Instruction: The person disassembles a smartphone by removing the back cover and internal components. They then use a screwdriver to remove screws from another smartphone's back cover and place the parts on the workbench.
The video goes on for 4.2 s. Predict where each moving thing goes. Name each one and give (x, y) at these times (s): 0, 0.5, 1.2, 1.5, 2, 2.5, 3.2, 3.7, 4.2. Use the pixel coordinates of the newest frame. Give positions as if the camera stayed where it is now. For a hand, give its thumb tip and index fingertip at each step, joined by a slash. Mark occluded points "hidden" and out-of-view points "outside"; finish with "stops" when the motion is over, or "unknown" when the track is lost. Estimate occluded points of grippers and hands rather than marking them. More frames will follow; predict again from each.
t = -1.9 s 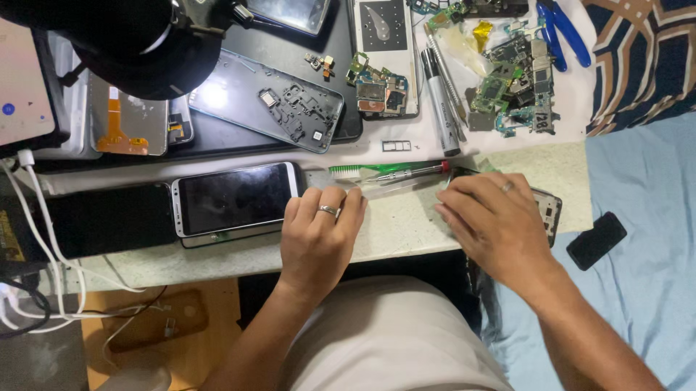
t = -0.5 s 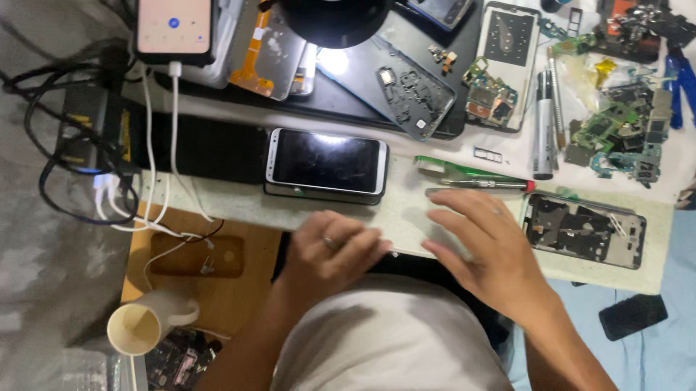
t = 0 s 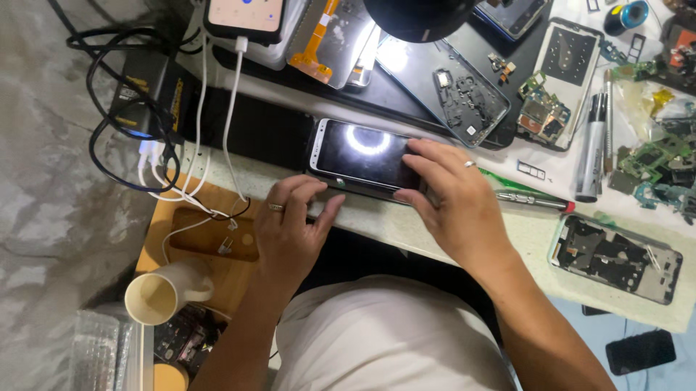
dark blue OPPO smartphone: (511, 15) (511, 15) (511, 15) (511, 15) (511, 15) outside (549, 30) (485, 194) (475, 210)
left hand: (341, 197)/(320, 186) (340, 193)/(328, 175) (343, 191)/(331, 177) (341, 192)/(329, 188) (408, 219)/(400, 210) (413, 217)/(400, 210) (416, 215)/(401, 210) (464, 217)/(472, 193) (480, 236)/(480, 146)
right hand: (400, 195)/(410, 158) (410, 176)/(414, 153) (407, 182)/(413, 162) (399, 195)/(404, 173) (413, 212)/(419, 194) (483, 29)/outside (591, 98)/(588, 72) (537, 228)/(494, 213) (497, 242)/(480, 224)

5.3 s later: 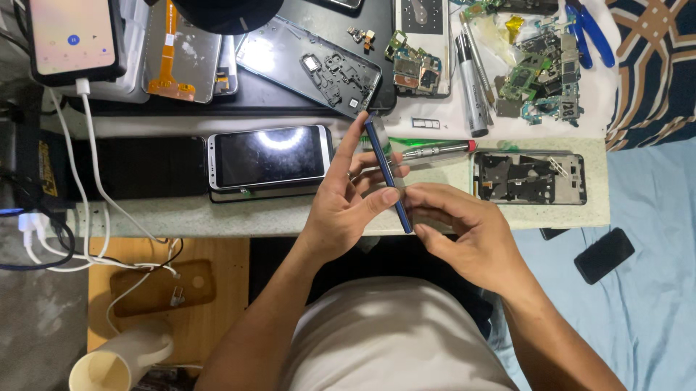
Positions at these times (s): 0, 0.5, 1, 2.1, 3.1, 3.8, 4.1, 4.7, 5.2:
dark blue OPPO smartphone: (388, 174) (385, 171) (383, 171) (413, 166) (410, 194) (407, 192) (418, 198) (428, 192) (416, 209)
left hand: (393, 193)/(361, 118) (388, 187)/(355, 114) (385, 184)/(351, 111) (387, 180)/(360, 121) (396, 195)/(381, 131) (391, 188)/(383, 131) (404, 196)/(391, 135) (395, 195)/(373, 147) (356, 272)/(345, 217)
right hand: (420, 233)/(410, 195) (417, 234)/(412, 192) (417, 225)/(409, 197) (446, 209)/(443, 171) (439, 213)/(409, 190) (438, 215)/(415, 197) (458, 210)/(410, 207) (480, 191)/(412, 211) (466, 206)/(425, 254)

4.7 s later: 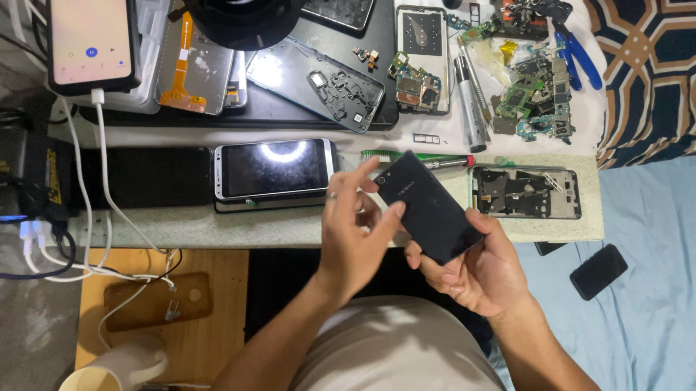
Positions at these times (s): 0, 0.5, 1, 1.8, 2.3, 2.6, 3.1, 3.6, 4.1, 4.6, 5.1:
dark blue OPPO smartphone: (427, 207) (415, 224) (412, 227) (403, 205) (423, 199) (409, 199) (393, 216) (385, 204) (385, 217) (389, 216) (398, 221)
dark OPPO back cover: (427, 207) (415, 224) (412, 227) hidden hidden hidden hidden hidden hidden hidden hidden
left hand: (396, 211)/(375, 165) (362, 281)/(353, 228) (395, 266)/(411, 215) (389, 224)/(396, 178) (398, 233)/(335, 168) (388, 209)/(390, 178) (371, 199)/(385, 168) (361, 186)/(382, 176) (403, 224)/(376, 160) (413, 260)/(394, 173) (401, 215)/(373, 147)
right hand: (475, 207)/(411, 226) (463, 221)/(424, 268) (459, 226)/(417, 273) (437, 208)/(413, 199) (453, 218)/(447, 195) (455, 236)/(445, 210) (406, 264)/(419, 245) (403, 260)/(416, 233) (401, 269)/(409, 243) (404, 269)/(405, 243) (404, 273)/(415, 250)

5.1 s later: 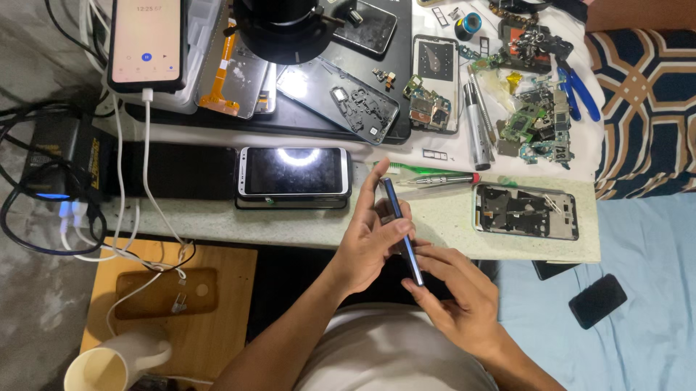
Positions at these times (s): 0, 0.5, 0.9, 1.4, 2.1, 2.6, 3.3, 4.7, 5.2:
dark blue OPPO smartphone: (403, 231) (391, 219) (390, 219) (387, 215) (380, 205) (386, 209) (387, 207) (382, 212) (383, 214)
dark OPPO back cover: hidden (391, 219) (391, 219) (386, 213) (380, 205) (386, 209) stops
left hand: (407, 225)/(383, 163) (369, 192)/(386, 157) (373, 186)/(383, 163) (385, 186)/(378, 155) (364, 177)/(372, 151) (355, 175)/(380, 166) (357, 172)/(379, 164) (355, 178)/(372, 158) (347, 181)/(371, 156)
right hand: (407, 282)/(418, 259) (393, 276)/(400, 246) (404, 276)/(405, 246) (407, 275)/(406, 244) (424, 252)/(417, 233) (435, 243)/(426, 230) (424, 256)/(420, 230) (424, 253)/(418, 233) (425, 246)/(423, 228)

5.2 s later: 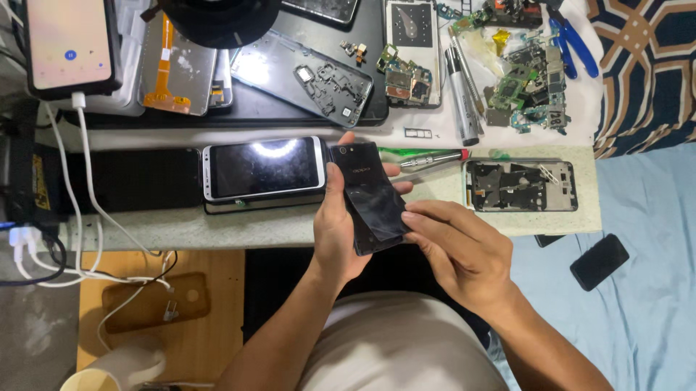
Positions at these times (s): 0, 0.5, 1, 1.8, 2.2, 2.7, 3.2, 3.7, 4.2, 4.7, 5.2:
dark blue OPPO smartphone: (370, 199) (372, 200) (381, 202) (380, 211) (407, 218) (393, 217) (391, 217) (389, 217) (368, 214) (368, 222) (379, 211)
dark OPPO back cover: (371, 195) (375, 191) (382, 202) (380, 211) (405, 217) (406, 206) (398, 210) (409, 213) (419, 195) (404, 202) (388, 210)
left hand: (326, 167)/(352, 136) (330, 166)/(360, 135) (335, 175)/(366, 136) (336, 172)/(371, 141) (395, 202)/(360, 146) (404, 210)/(382, 158) (389, 214)/(371, 160) (381, 206)/(370, 162) (353, 198)/(356, 160) (353, 201)/(347, 158) (353, 186)/(366, 175)
right hand: (416, 231)/(412, 213) (422, 222)/(419, 208) (408, 225)/(410, 206) (418, 224)/(408, 214) (431, 237)/(431, 217) (417, 240)/(413, 224) (404, 240)/(425, 249) (414, 231)/(433, 232) (440, 210)/(460, 196) (431, 213)/(433, 188) (423, 233)/(411, 214)

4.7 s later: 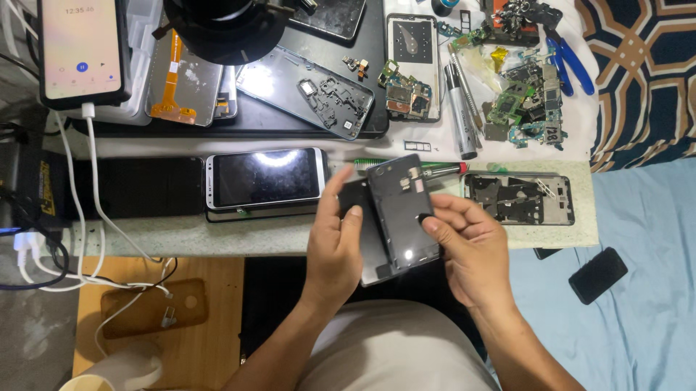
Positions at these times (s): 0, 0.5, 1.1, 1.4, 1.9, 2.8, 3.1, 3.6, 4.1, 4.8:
dark blue OPPO smartphone: (370, 231) (381, 220) (378, 230) (368, 228) (368, 225) (354, 233) (352, 230) (356, 227) (362, 225) (389, 210)
dark OPPO back cover: (405, 212) (399, 217) (530, 199) (517, 195) (518, 188) stops
silver screwdriver with red cap: (439, 171) (439, 171) (439, 171) (439, 171) (439, 171) (421, 173) (421, 201) (437, 201) (443, 205) (455, 198)
left hand: (355, 210)/(349, 168) (355, 196)/(368, 185) (350, 205)/(360, 180) (353, 217)/(349, 177) (358, 214)/(359, 181) (392, 264)/(341, 190) (371, 259)/(337, 194) (369, 258)/(344, 191) (370, 261)/(354, 197) (403, 240)/(408, 206)
right hand: (431, 223)/(433, 198) (423, 243)/(411, 224) (561, 190)/(549, 181) (546, 179)/(548, 169) (430, 222)/(429, 209) (420, 193)/(409, 172) (412, 229)/(402, 204) (411, 220)/(402, 200) (403, 222)/(398, 199) (457, 219)/(443, 185)

